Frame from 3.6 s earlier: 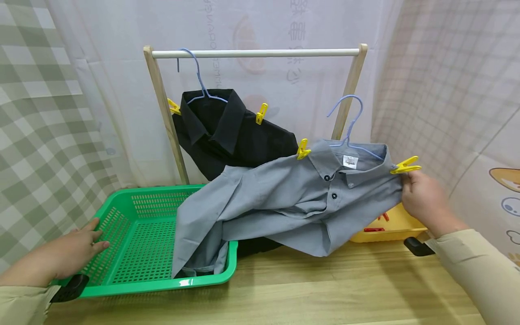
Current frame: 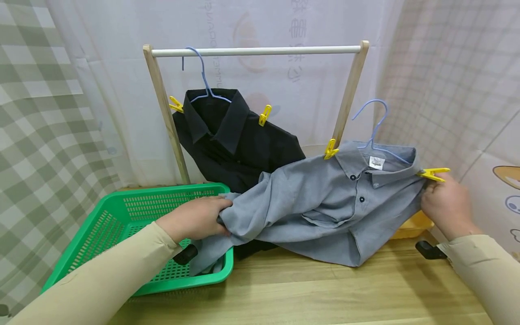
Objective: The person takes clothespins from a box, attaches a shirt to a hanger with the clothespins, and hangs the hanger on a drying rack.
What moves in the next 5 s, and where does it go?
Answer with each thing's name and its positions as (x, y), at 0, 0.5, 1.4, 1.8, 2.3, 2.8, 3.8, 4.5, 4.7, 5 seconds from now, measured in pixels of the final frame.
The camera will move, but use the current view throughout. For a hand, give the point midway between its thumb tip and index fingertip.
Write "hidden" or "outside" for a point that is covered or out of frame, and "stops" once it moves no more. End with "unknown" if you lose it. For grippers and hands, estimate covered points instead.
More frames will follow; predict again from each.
gray shirt clipped to a blue hanger with yellow clothespins: hidden (333, 204) (342, 201) (343, 199) (335, 205) stops

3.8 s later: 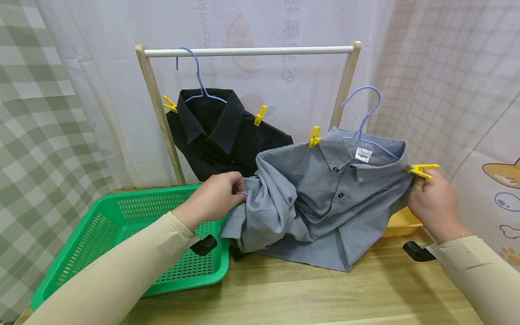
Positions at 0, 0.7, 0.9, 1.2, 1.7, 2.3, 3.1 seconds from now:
gray shirt clipped to a blue hanger with yellow clothespins: (327, 204) (328, 204) (328, 204) (326, 204) (317, 201) (310, 197) (314, 194)
left hand: (248, 198) (250, 209) (242, 210) (240, 218) (243, 218) (190, 130) (189, 120)
right hand: (430, 181) (432, 182) (433, 182) (431, 182) (421, 171) (411, 164) (408, 164)

